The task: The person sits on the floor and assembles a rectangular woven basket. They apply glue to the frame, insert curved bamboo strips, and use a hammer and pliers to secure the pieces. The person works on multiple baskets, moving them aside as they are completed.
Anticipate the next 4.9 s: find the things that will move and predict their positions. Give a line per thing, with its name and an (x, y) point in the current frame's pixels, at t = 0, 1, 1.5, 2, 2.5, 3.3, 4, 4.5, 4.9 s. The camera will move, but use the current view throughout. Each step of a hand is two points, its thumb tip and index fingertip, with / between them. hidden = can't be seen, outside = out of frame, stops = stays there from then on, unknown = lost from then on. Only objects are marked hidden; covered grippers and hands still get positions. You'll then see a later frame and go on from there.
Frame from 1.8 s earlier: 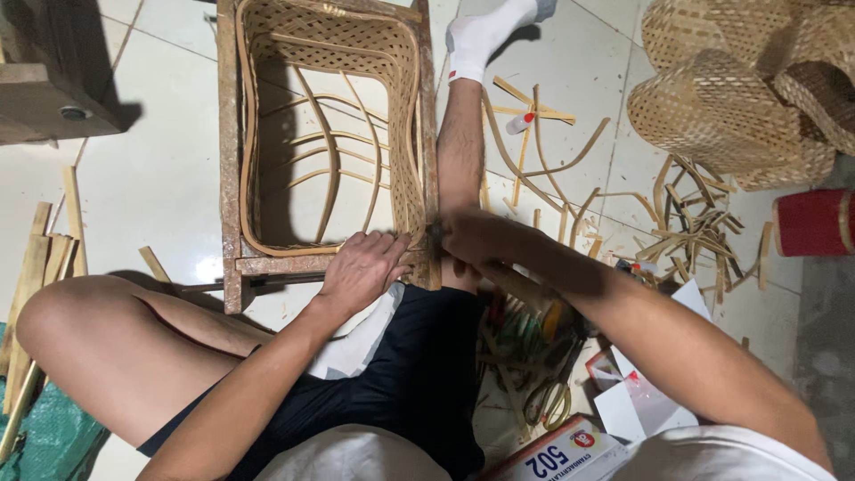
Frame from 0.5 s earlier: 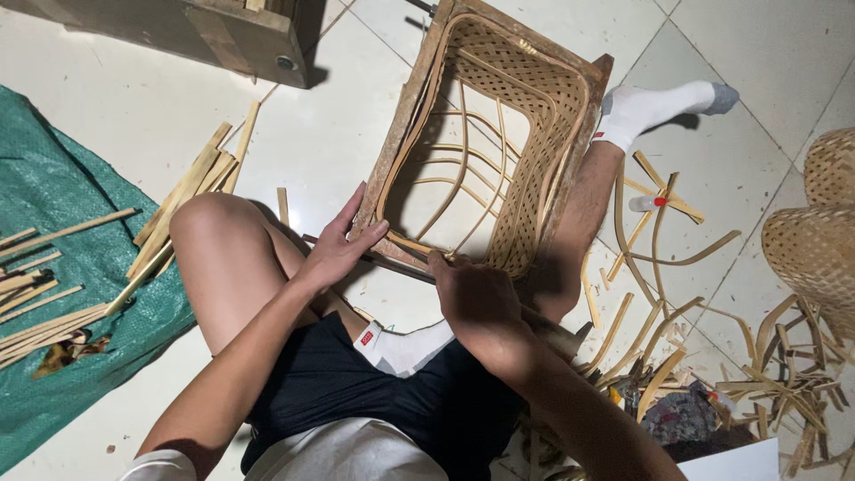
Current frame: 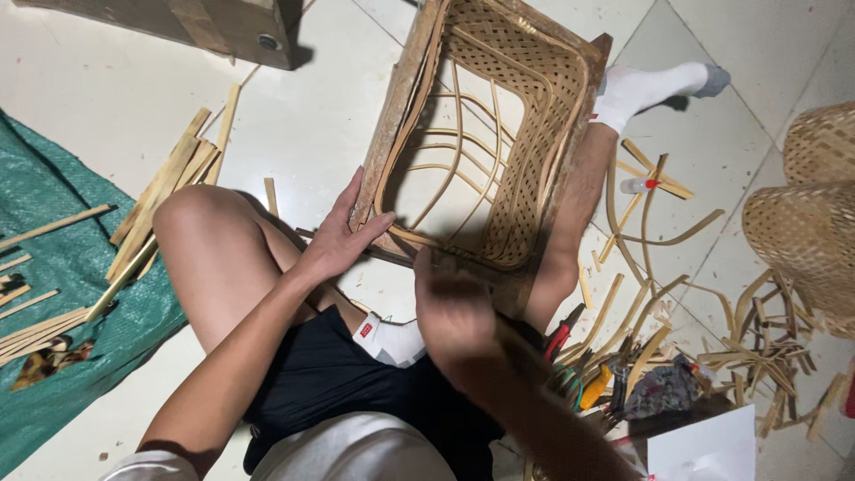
rectangular woven basket in wooden frame: (478, 136) (478, 154) (463, 160) (466, 149) (464, 135) (466, 153) (472, 141) (462, 147) (465, 154)
knife with black blade and long wooden handle: (488, 314) (525, 334) (579, 356) (588, 330) (644, 337) outside outside outside outside
left hand: (389, 219)/(356, 169) (420, 276)/(426, 234) (436, 285)/(448, 239) (435, 281)/(437, 243) (425, 145)/(358, 64) (418, 103)/(383, 67) (423, 98)/(382, 41) (441, 95)/(378, 49) (416, 102)/(396, 69)
right hand: (433, 288)/(430, 254) (487, 312)/(483, 288) (541, 328)/(539, 305) (543, 312)/(533, 293) (560, 292)/(560, 282) outside outside (481, 49)/(482, 34) (395, 10)/(417, 5)

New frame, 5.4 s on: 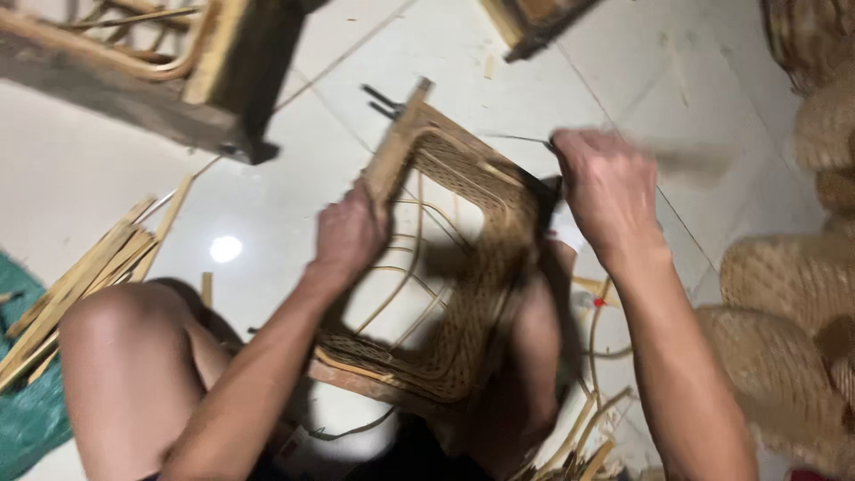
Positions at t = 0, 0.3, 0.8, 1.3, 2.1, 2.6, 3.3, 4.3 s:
rectangular woven basket in wooden frame: (427, 261) (440, 270) (415, 263) (413, 261) (436, 290) (426, 284) (426, 304) (430, 291)
knife with black blade and long wooden handle: (608, 151) (589, 341) (552, 329) (566, 297) (536, 423) (485, 422) (485, 422) hidden
left hand: (378, 202)/(358, 181) (399, 214)/(368, 177) (522, 325)/(479, 265) (499, 319)/(491, 272) (394, 418)/(404, 356) (362, 390)/(391, 359) (349, 405)/(363, 383) (354, 410)/(378, 375)
right hand: (560, 145)/(559, 144) (576, 285)/(576, 288) (540, 286)/(540, 302) (548, 261)/(545, 273) (530, 420)/(550, 403) (527, 423)/(543, 415) outside (470, 449)/(495, 426)

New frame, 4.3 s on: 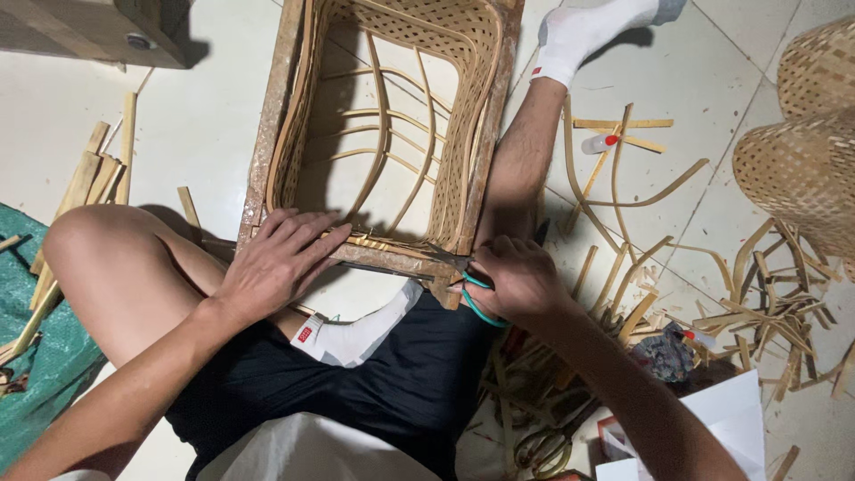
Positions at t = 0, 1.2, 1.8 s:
green-handled scissors: (468, 274) (445, 273) (440, 270)
right hand: (462, 288)/(485, 263) (427, 297)/(463, 265) (424, 292)/(457, 260)

